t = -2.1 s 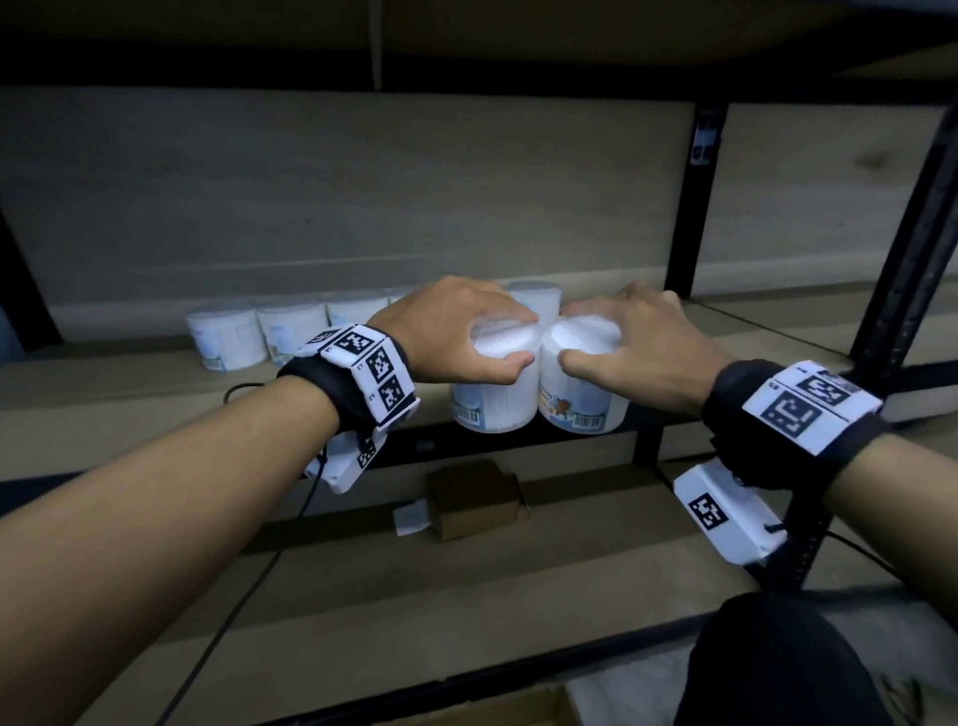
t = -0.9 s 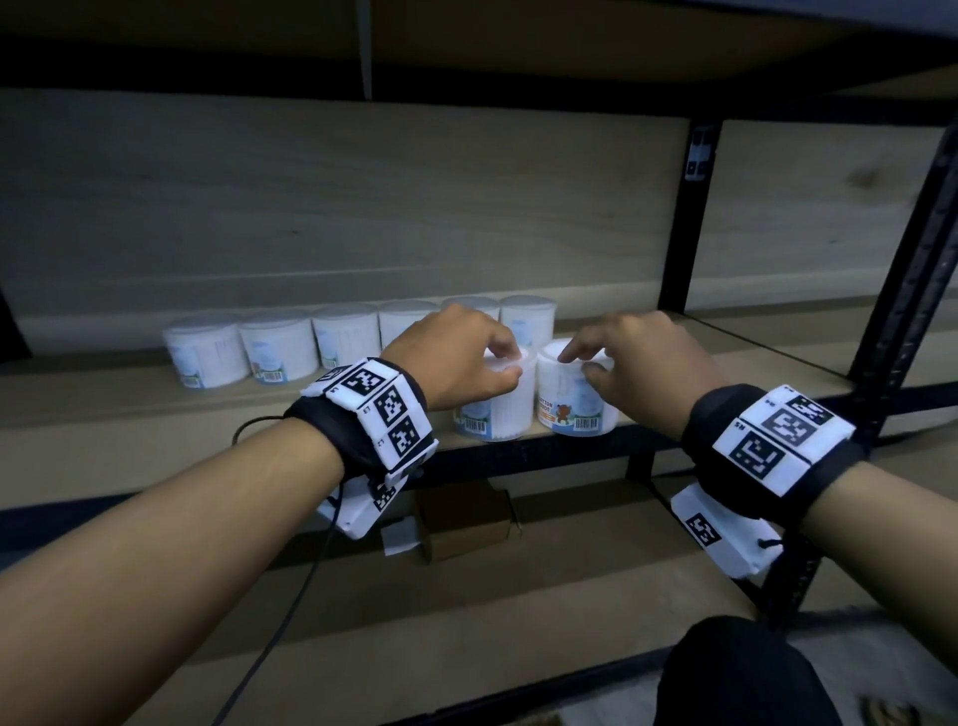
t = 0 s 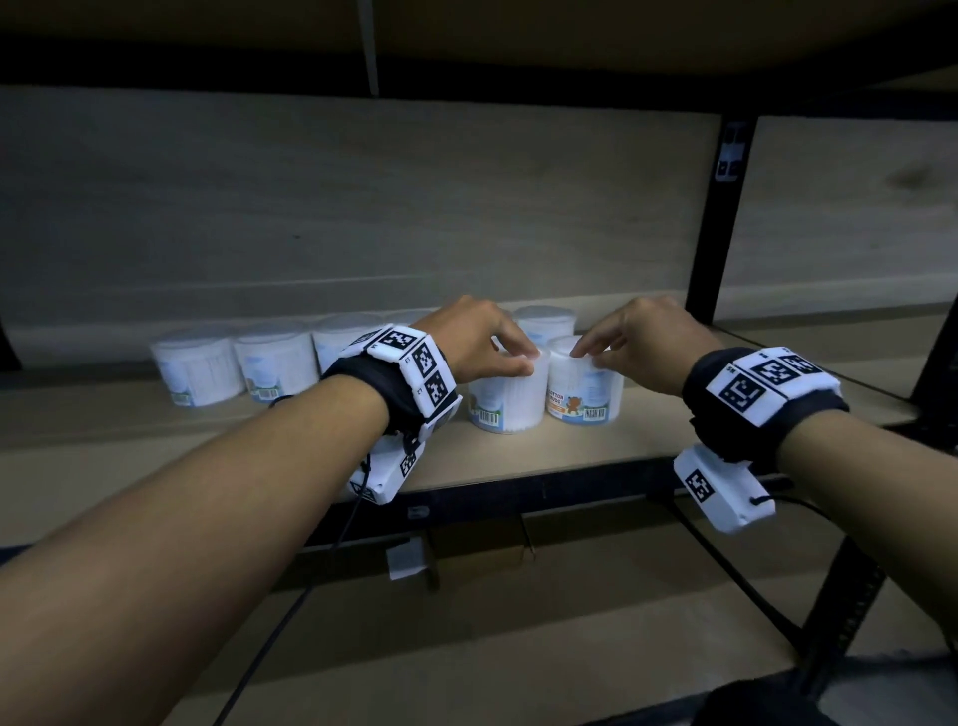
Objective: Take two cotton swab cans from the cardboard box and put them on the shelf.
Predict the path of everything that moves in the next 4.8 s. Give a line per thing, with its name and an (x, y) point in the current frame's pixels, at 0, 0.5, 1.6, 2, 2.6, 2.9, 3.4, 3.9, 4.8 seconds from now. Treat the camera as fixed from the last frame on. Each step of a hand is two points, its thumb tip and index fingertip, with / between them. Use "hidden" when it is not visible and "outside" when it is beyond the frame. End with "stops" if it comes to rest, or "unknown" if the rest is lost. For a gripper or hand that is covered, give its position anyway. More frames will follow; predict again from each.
white cotton swab can: (507, 391) (506, 374) (508, 360) stops
left hand: (531, 362)/(535, 350) (523, 352)/(530, 342) (553, 417)/(542, 406) (540, 613)/(514, 602) outside outside outside outside outside
right hand: (598, 356)/(574, 355) (589, 347)/(568, 343) (588, 436)/(589, 424) (589, 645)/(571, 652) outside outside outside outside outside

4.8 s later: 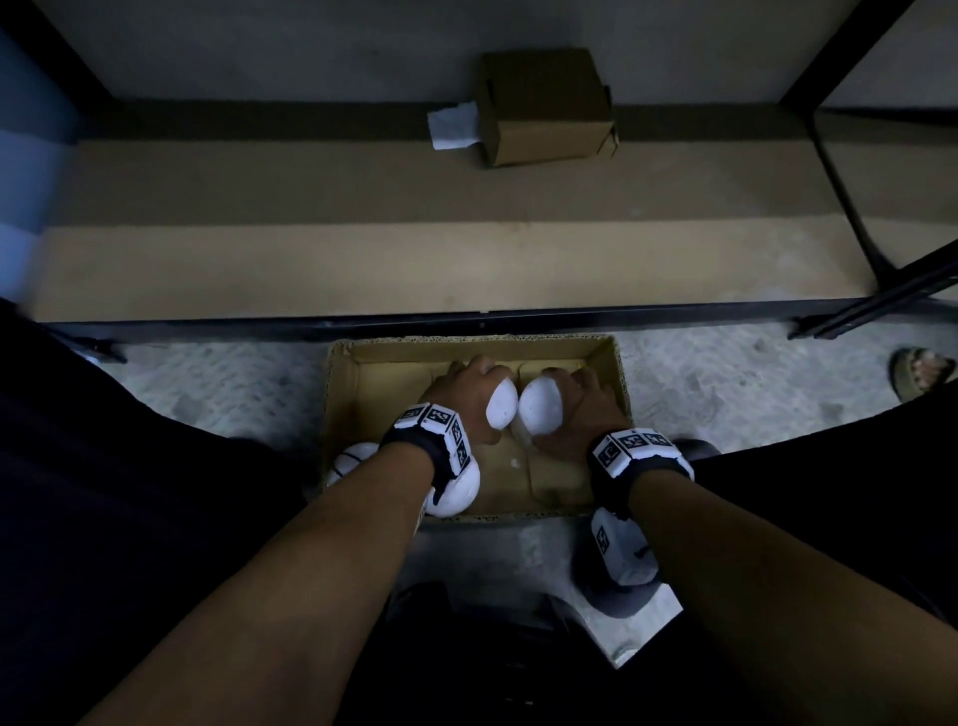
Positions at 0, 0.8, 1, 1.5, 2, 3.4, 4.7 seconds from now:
white cotton swab can: (498, 406) (480, 325) (467, 280) outside hidden outside outside
white cotton swab can: (542, 407) (566, 317) (579, 279) outside hidden hidden outside
left hand: (495, 438)/(506, 381) (485, 359)/(513, 278) (473, 318)/(516, 207) outside unknown
right hand: (528, 439)/(549, 371) (557, 346)/(564, 254) (562, 316)/(565, 197) outside unknown

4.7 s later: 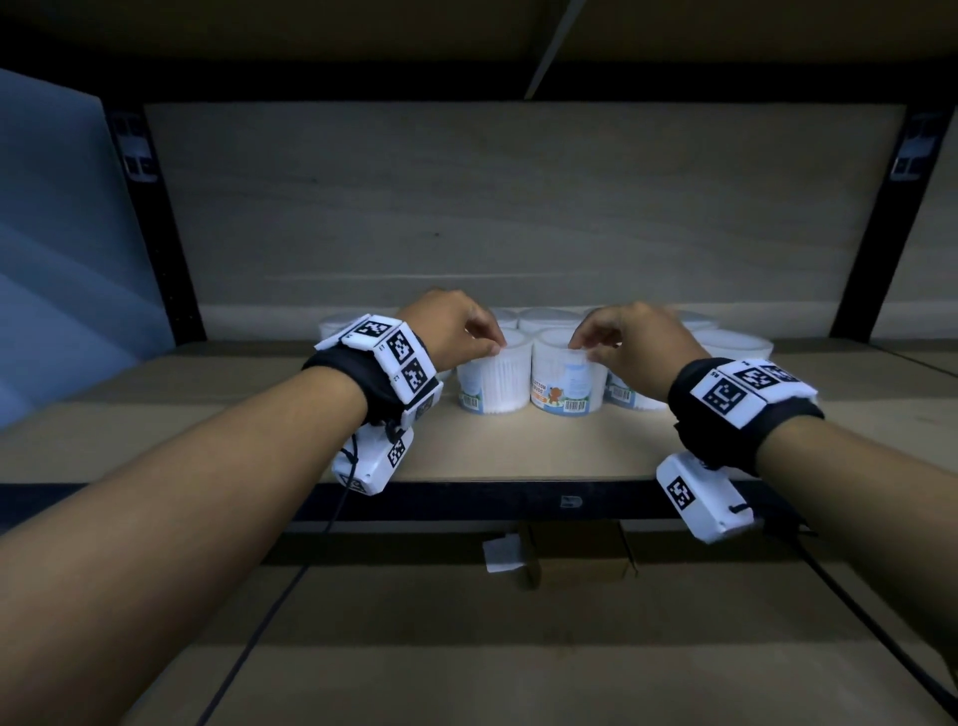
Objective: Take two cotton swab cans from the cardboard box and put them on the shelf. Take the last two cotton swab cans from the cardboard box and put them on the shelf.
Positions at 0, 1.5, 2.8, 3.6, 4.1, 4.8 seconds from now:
left hand: (496, 344)/(504, 343) (535, 716)/(522, 718) outside outside outside outside
right hand: (592, 352)/(575, 352) (551, 663)/(561, 684) outside outside outside outside

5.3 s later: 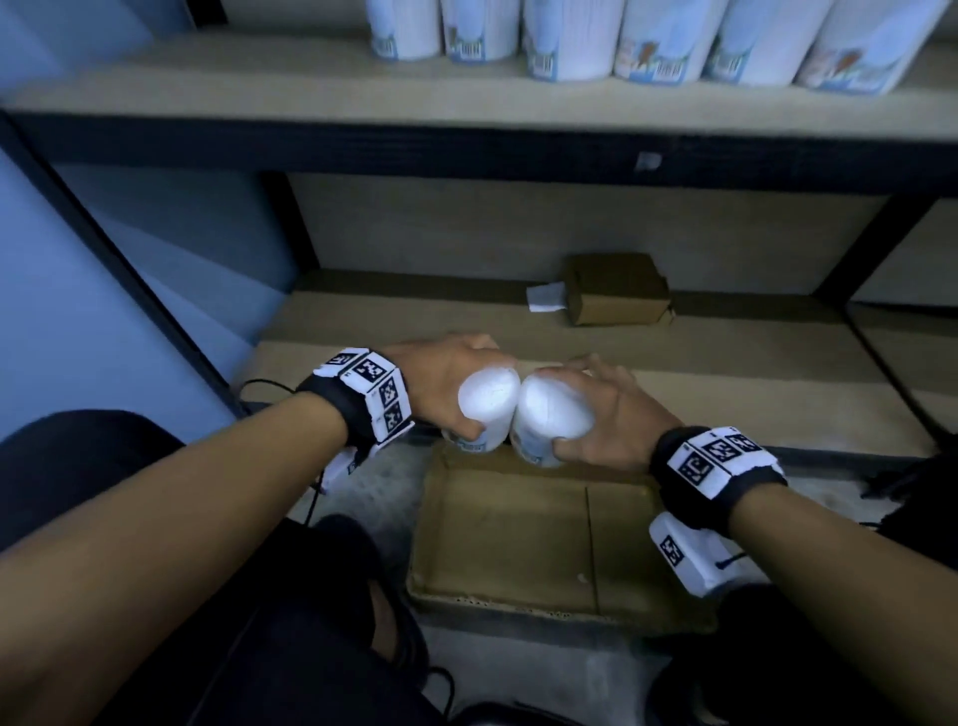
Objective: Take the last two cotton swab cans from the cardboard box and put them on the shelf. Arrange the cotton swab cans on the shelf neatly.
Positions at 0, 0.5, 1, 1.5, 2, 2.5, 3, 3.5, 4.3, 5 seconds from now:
white cotton swab can: (484, 407) (406, 216) outside (343, 6) (345, 19) (345, 19) (364, 18) (379, 16) (388, 7) (388, 7)
white cotton swab can: (549, 418) (530, 215) outside outside (454, 8) (452, 13) (460, 16) (471, 20) (479, 11) (479, 11)
left hand: (480, 436)/(513, 372) (406, 251)/(461, 151) (339, 12)/outside (353, 26)/outside (361, 22)/outside (357, 1)/outside outside outside outside outside
right hand: (552, 449)/(540, 373) (536, 255)/(496, 174) outside (453, 12)/outside outside outside outside outside outside outside

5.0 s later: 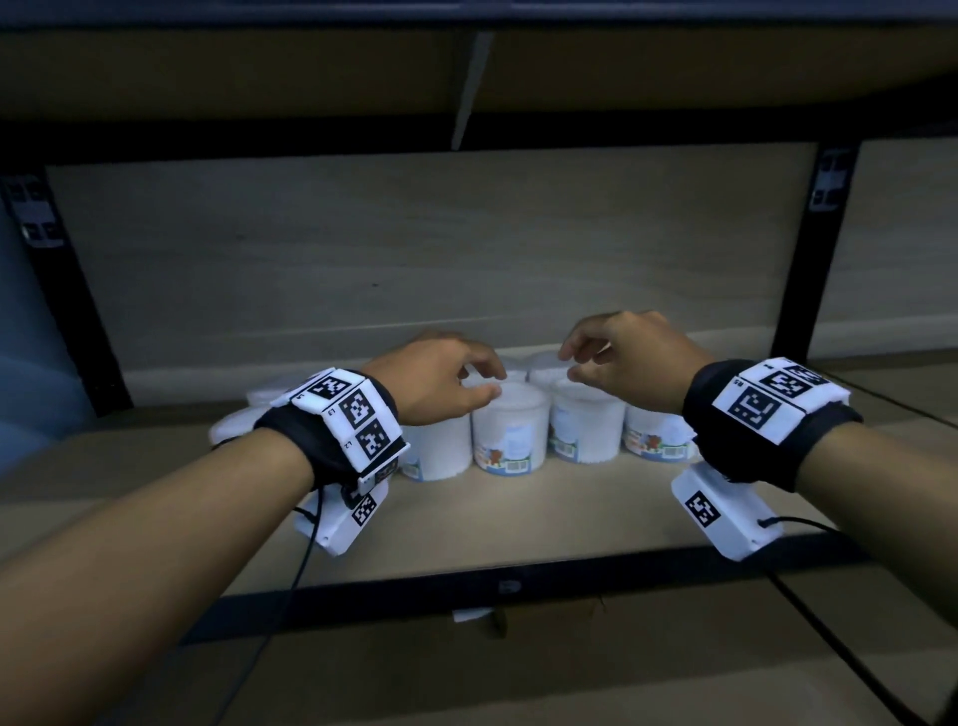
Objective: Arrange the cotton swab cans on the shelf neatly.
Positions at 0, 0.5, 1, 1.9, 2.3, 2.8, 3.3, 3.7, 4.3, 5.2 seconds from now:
white cotton swab can: (587, 422) (590, 421) (590, 423) (610, 453) (630, 485) (633, 491) (630, 489) (622, 479) stops
white cotton swab can: (660, 425) (663, 418) (663, 420) (694, 444) (722, 470) (725, 476) stops
left hand: (496, 387)/(500, 378) (600, 412)/(599, 384) (620, 408)/(603, 390) (644, 438)/(621, 415) (670, 469)/(642, 440) (657, 478)/(660, 427) (656, 473)/(643, 433) (682, 457)/(620, 419) (647, 462)/(663, 430) (681, 455)/(634, 426)
right hand: (565, 371)/(561, 361) (652, 393)/(654, 376) (649, 404)/(661, 394) (681, 426)/(694, 424) (709, 451)/(727, 444) (701, 448)/(738, 423) (712, 453)/(725, 431) (747, 462)/(716, 432) (700, 454)/(713, 432) (702, 456)/(710, 432)

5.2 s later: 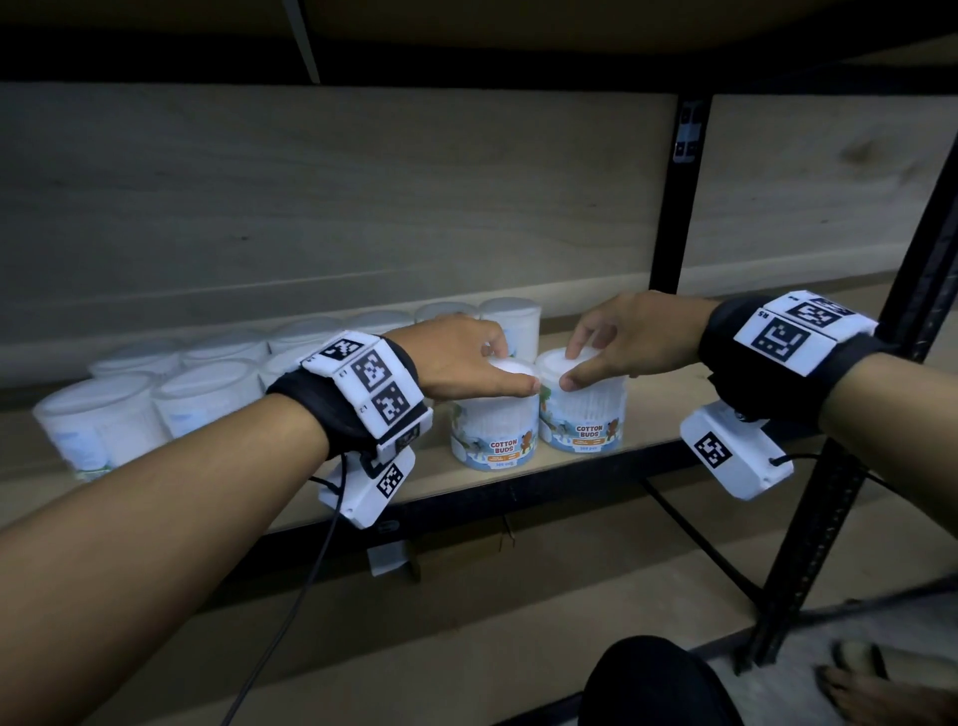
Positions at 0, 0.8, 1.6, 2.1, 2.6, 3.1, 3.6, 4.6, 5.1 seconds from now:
white cotton swab can: (287, 376) (287, 376) (287, 376) (272, 384) (262, 385) (251, 402) (220, 446) (208, 470) (211, 472)
white cotton swab can: hidden hidden (388, 380) (385, 378) (385, 379) (387, 393) (386, 421) (382, 435) (378, 438)
left hand: (539, 385)/(505, 365) (533, 389)/(503, 372) (413, 366)/(401, 345) (322, 383)/(334, 346) (326, 373)/(337, 344) (325, 388)/(335, 356) (312, 418)/(326, 381) (318, 422)/(317, 390) (340, 398)/(319, 380)
right hand: (557, 384)/(569, 364) (566, 379)/(567, 357) (433, 333)/(449, 322) (373, 362)/(375, 344) (374, 366)/(366, 347) (374, 376)/(366, 354) (374, 408)/(361, 380) (364, 421)/(362, 386) (387, 432)/(341, 400)

